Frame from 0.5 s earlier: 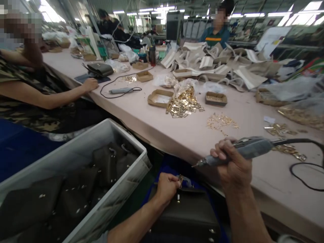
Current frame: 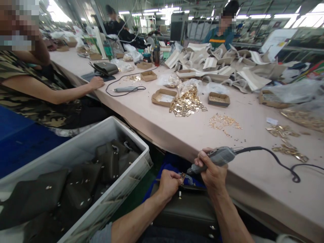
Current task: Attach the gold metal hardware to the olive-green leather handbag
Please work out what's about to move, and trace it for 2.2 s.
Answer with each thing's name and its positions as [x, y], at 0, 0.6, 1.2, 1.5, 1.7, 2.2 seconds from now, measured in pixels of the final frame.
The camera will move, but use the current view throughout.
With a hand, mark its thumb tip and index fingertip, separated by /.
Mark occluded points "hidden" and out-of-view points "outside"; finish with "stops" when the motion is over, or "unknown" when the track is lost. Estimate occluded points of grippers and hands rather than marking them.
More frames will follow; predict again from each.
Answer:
gray corded electric screwdriver: [213, 160] [209, 160] [195, 163] [195, 161] [217, 159] [255, 163]
olive-green leather handbag: [186, 211] [185, 210] [184, 212] [184, 211] [185, 210] [187, 204]
right hand: [200, 153]/[207, 152] [197, 153]/[202, 152] [180, 165]/[183, 160] [181, 165]/[184, 162] [199, 162]/[202, 158] [235, 158]/[238, 158]

